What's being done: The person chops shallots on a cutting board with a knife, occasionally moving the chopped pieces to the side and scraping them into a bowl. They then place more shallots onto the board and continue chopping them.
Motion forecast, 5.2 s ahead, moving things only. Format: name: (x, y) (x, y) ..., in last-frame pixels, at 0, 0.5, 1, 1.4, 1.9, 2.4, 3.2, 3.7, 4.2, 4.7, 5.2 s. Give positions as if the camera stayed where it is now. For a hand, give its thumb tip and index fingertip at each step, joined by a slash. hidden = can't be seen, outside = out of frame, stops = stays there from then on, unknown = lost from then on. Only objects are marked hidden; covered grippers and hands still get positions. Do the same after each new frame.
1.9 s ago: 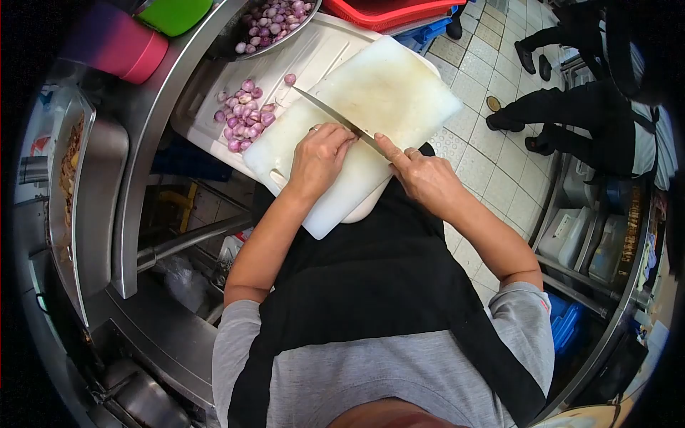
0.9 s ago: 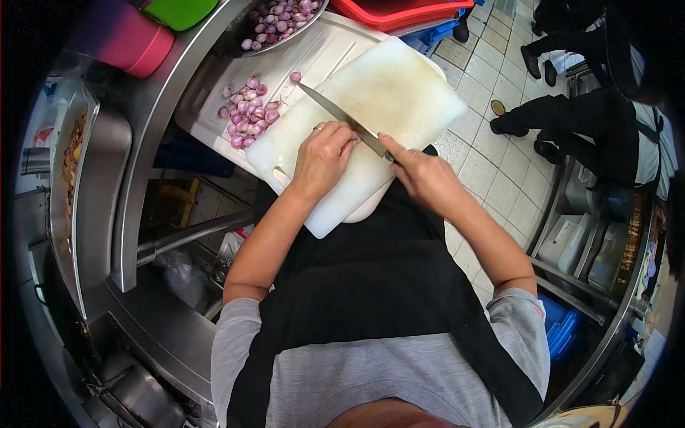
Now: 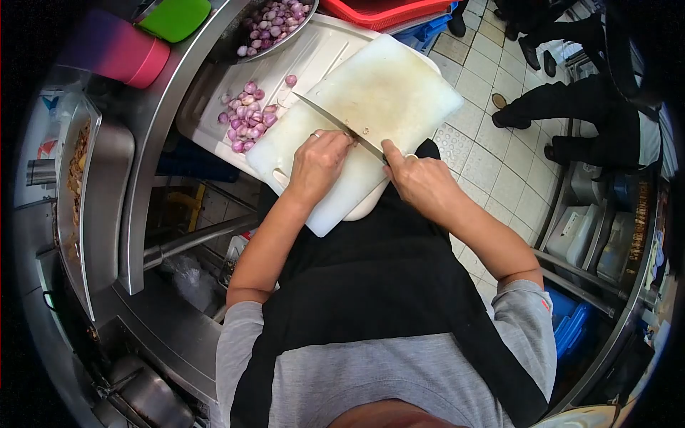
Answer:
chef's knife with black handle: (355, 134) (357, 135) (361, 139) (357, 127) (370, 138) (348, 140) (345, 140) stops
round peeled purple shallot: (291, 80) (291, 80) (291, 80) (291, 80) (292, 78) (341, 144) stops
left hand: (348, 146)/(348, 142) (348, 146)/(347, 144) (347, 147)/(347, 143) (339, 140)/(341, 135) (292, 86)/(295, 74) (340, 154)/(341, 142) (335, 152)/(336, 145) stops
right hand: (392, 173)/(397, 149) (390, 170)/(391, 141) (393, 174)/(394, 144) (388, 157)/(387, 136) (405, 170)/(402, 148) (384, 173)/(385, 150) (388, 176)/(384, 151) (387, 175)/(388, 152) (388, 180)/(385, 152) stops

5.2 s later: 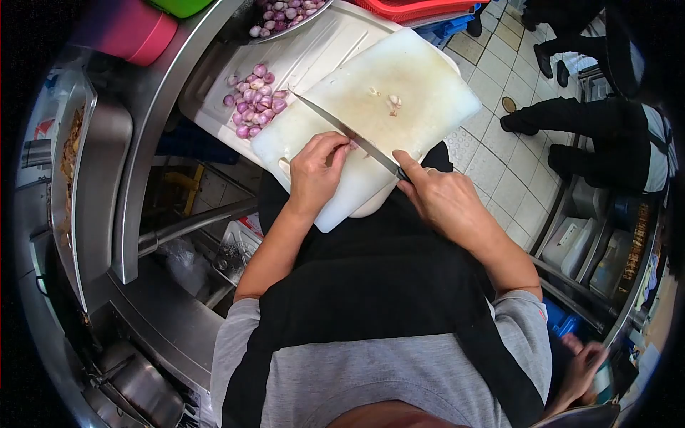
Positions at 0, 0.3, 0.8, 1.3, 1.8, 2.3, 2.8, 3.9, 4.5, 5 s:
chef's knife with black handle: (362, 141) (352, 133) (361, 141) (356, 139) (379, 121) (362, 133) (359, 132) (357, 131) (359, 133) (363, 136)
left hand: (346, 147)/(347, 139) (348, 146)/(348, 139) (351, 153)/(352, 146) (350, 153)/(351, 146) (357, 147)/(362, 134) (352, 148)/(358, 140) stops
right hand: (403, 185)/(404, 154) (386, 169)/(386, 143) (404, 181)/(399, 150) (401, 180)/(398, 150) (412, 159)/(408, 133) (403, 173)/(401, 143) (400, 171)/(397, 143) (397, 170)/(394, 142) (401, 174)/(401, 144) (401, 178)/(402, 150)

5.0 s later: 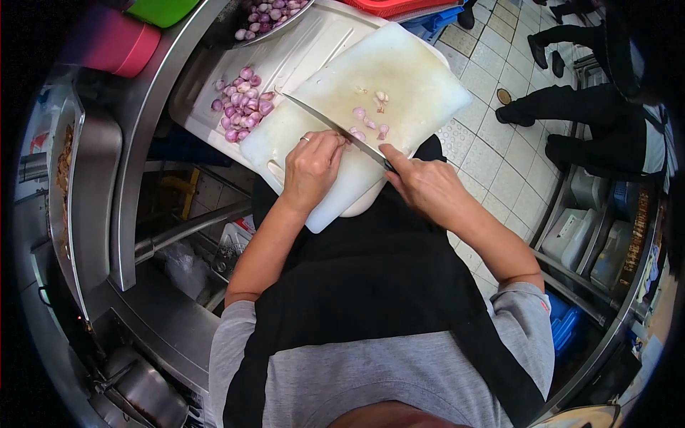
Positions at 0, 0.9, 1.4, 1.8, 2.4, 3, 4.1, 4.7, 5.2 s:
chef's knife with black handle: (349, 135) (352, 138) (348, 131) (352, 139) (360, 140) (385, 104) (344, 120) stops
left hand: (340, 146)/(340, 143) (339, 146)/(339, 144) (339, 147)/(338, 145) (339, 148)/(338, 146) (300, 137)/(295, 129) (273, 133)/(275, 133) (295, 135)/(293, 132) (301, 140)/(300, 138) (299, 139)/(298, 137)
right hand: (390, 176)/(389, 147) (396, 182)/(393, 152) (388, 172)/(387, 144) (392, 182)/(393, 155) (412, 189)/(405, 165) (423, 136)/(417, 114) (518, 5)/(521, 7) (449, 281)/(446, 290) unknown

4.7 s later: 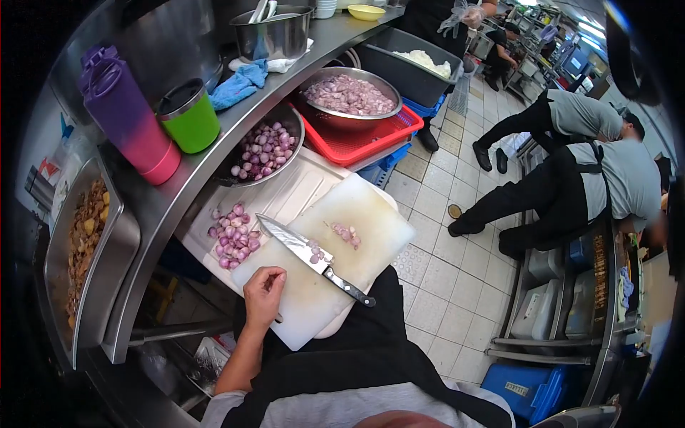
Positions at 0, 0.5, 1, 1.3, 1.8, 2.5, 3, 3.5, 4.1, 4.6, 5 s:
right hand: (421, 386)/(419, 395) (481, 18)/(485, 19) (520, 342)/(521, 344) (399, 238)/(395, 240) (361, 266)/(363, 261) (359, 263)/(361, 256) (360, 262)/(361, 256) (360, 261)/(361, 255) (383, 260)/(382, 260) (409, 357)/(408, 362) (506, 131)/(489, 123)

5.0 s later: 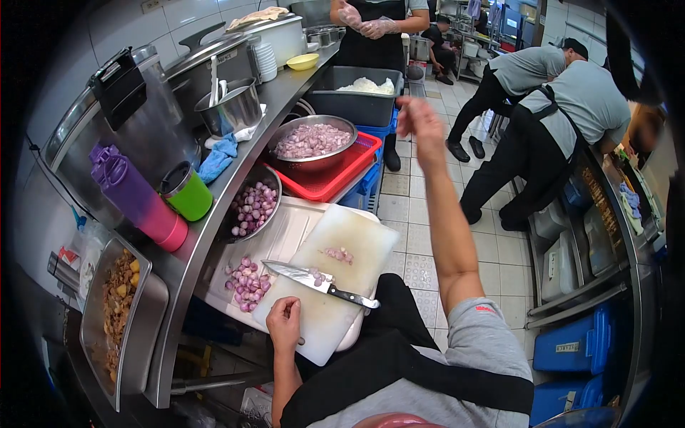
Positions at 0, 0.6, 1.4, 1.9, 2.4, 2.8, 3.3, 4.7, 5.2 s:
chef's knife with black handle: (320, 282) (320, 282) (320, 282) (320, 282) (312, 279) (313, 279) (320, 298) (327, 294) (330, 274)
left hand: (296, 303)/(295, 301) (296, 303)/(295, 302) (296, 302)/(295, 301) (297, 303)/(296, 300) (255, 288)/(253, 285) (250, 265)/(250, 259) (302, 300)/(301, 291) (310, 306)/(307, 299) (346, 302)/(349, 297)
right hand: (418, 116)/(404, 117) (437, 148)/(441, 150) (439, 255)/(443, 255) (527, 126)/(529, 85) (345, 299)/(331, 282) (340, 301)/(325, 283) (353, 315)/(340, 298) (356, 307)/(357, 295) (357, 290)/(353, 275)

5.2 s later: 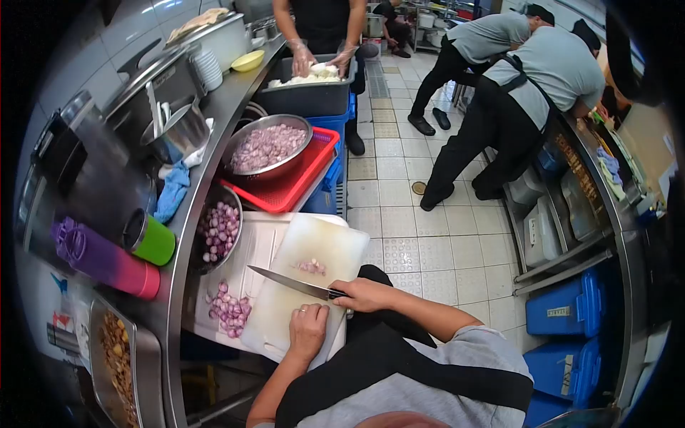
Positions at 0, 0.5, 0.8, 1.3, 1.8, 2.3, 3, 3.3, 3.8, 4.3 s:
chef's knife with black handle: (306, 288) (308, 281) (310, 303) (301, 301) (299, 302) (290, 304) (282, 299) (285, 301) (303, 305) (298, 305)
peeled purple shallot: (294, 320) (296, 319) (294, 320) (293, 315) (288, 307) stops
left hand: (326, 316)/(328, 311) (287, 308)/(286, 297) (287, 327)/(284, 319) (294, 319)/(290, 312) (287, 311)/(285, 306) stops
right hand: (334, 303)/(328, 288) (343, 300)/(335, 285) (339, 317)/(335, 304) (331, 313)/(332, 303) (335, 314)/(337, 304) (320, 319)/(318, 311) (316, 315)/(315, 310) (317, 314)/(319, 306) (336, 319)/(338, 308) (327, 319)/(330, 309)

